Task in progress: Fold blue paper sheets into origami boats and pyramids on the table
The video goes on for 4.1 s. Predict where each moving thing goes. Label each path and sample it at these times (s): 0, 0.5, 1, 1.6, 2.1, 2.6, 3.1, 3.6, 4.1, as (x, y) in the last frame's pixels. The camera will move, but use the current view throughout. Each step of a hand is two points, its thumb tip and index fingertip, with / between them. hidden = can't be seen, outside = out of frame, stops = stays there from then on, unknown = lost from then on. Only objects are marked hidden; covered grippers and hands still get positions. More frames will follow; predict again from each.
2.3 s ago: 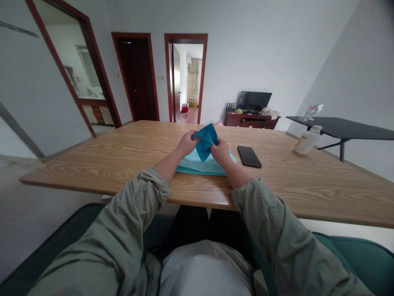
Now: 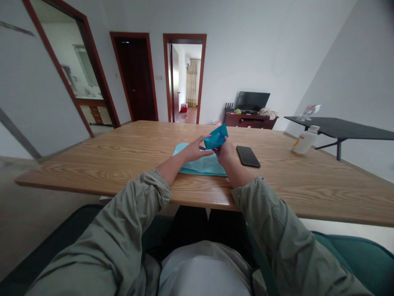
blue origami paper: (216, 138) (204, 136) (205, 133) (204, 137) (206, 137) (207, 136) (203, 140) (206, 139) (203, 137)
left hand: (213, 154)/(212, 137) (198, 137)/(203, 130) (195, 129)/(196, 127) (205, 136)/(202, 130) (203, 135)/(201, 136) (207, 143)/(202, 134) (204, 143)/(205, 140) (208, 143)/(205, 133) (197, 137)/(197, 132)
right hand: (225, 136)/(222, 134) (219, 133)/(216, 129) (222, 129)/(218, 130) (207, 138)/(207, 135) (210, 135)/(210, 137) (209, 139)/(213, 130) (200, 150)/(204, 132) (208, 143)/(207, 131) (212, 144)/(209, 133)

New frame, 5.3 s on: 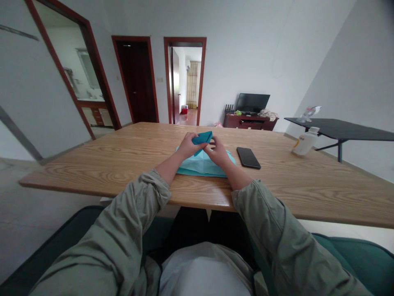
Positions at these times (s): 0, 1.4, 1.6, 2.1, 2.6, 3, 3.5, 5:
blue origami paper: (203, 139) (208, 138) (205, 138) (202, 133) (207, 134) (206, 135) (205, 137) (200, 153)
left hand: (206, 145)/(199, 139) (203, 139)/(200, 136) (202, 138)/(199, 139) (201, 136)/(198, 135) (209, 145)/(207, 136) (207, 143)/(205, 136) (207, 143)/(204, 136) (196, 158)/(194, 154)
right hand: (203, 147)/(206, 138) (207, 143)/(208, 140) (207, 141)/(212, 136) (203, 147)/(207, 134) (200, 149)/(203, 139) (200, 148)/(203, 142) (201, 147)/(203, 140) (207, 160)/(207, 154)

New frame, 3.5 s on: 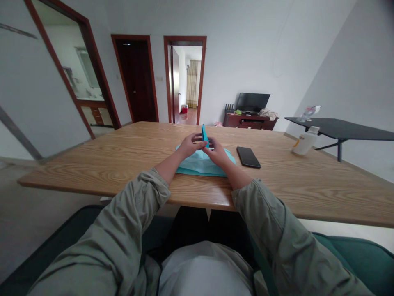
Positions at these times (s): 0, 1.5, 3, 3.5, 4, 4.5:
blue origami paper: (205, 136) (200, 153) (204, 144) (204, 140) stops
left hand: (207, 143)/(204, 136) (196, 157)/(194, 153) (189, 146)/(190, 141) (189, 137)/(185, 137) stops
right hand: (201, 147)/(203, 139) (207, 160)/(207, 153) (219, 148)/(220, 147) (223, 142)/(224, 141) (223, 138)/(226, 138) (220, 141)/(223, 141)

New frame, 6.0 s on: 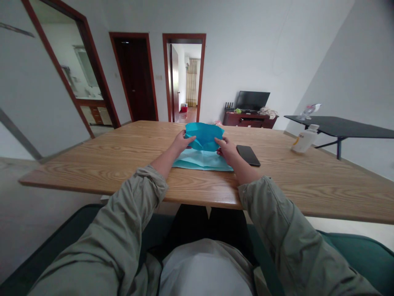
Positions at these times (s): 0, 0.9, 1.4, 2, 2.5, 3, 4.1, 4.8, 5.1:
blue origami paper: (204, 136) (207, 131) (208, 134) (205, 130) (210, 139) (208, 136) (199, 139) (200, 144) (198, 147)
left hand: (197, 136)/(192, 133) (204, 136)/(200, 134) (205, 140)/(202, 133) (199, 136)/(195, 130) (202, 148)/(209, 140) (199, 131)/(193, 127) (195, 128)/(191, 127) (196, 136)/(199, 133) (197, 130)/(201, 133)
right hand: (215, 138)/(217, 139) (203, 144)/(203, 140) (207, 138)/(207, 139) (212, 140)/(215, 140) (212, 144)/(220, 131) (218, 141)/(219, 135) (207, 143)/(204, 144) (208, 147)/(207, 146) (210, 144)/(211, 141)

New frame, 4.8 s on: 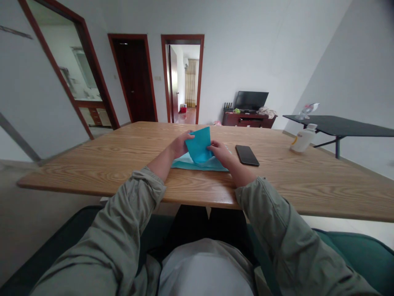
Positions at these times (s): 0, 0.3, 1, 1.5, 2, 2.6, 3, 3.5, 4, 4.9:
blue origami paper: (199, 145) (197, 147) (197, 146) (198, 143) (202, 129) (203, 129) (203, 128) (195, 133) (200, 153) (203, 142)
left hand: (195, 136)/(198, 133) (195, 131)/(200, 134) (203, 149)/(198, 144) (193, 151)/(191, 147) (191, 140)/(192, 140) (190, 127)/(194, 132) (189, 127)/(189, 134) (179, 122)/(182, 127) (194, 136)/(186, 136) (184, 131)/(179, 132)
right hand: (207, 148)/(206, 146) (209, 145)/(210, 141) (198, 148)/(200, 145) (204, 149)/(204, 149) (213, 144)/(210, 142) (212, 146)/(210, 144) (214, 141)/(213, 126) (209, 145)/(206, 142) (219, 131)/(209, 133) (228, 134)/(233, 137)

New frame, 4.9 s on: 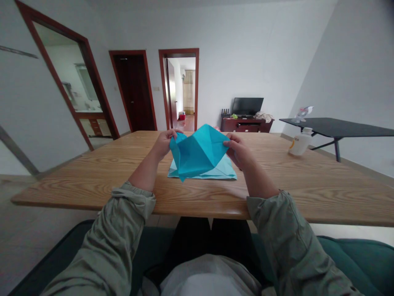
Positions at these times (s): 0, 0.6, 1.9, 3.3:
blue origami paper: (199, 151) (199, 149) (198, 134) (203, 140)
left hand: (180, 141)/(175, 142) (180, 135)/(176, 128) (194, 147)/(192, 145) (171, 139)/(169, 138)
right hand: (223, 143)/(229, 145) (223, 139)/(225, 141) (211, 144)/(210, 145) (225, 144)/(224, 144)

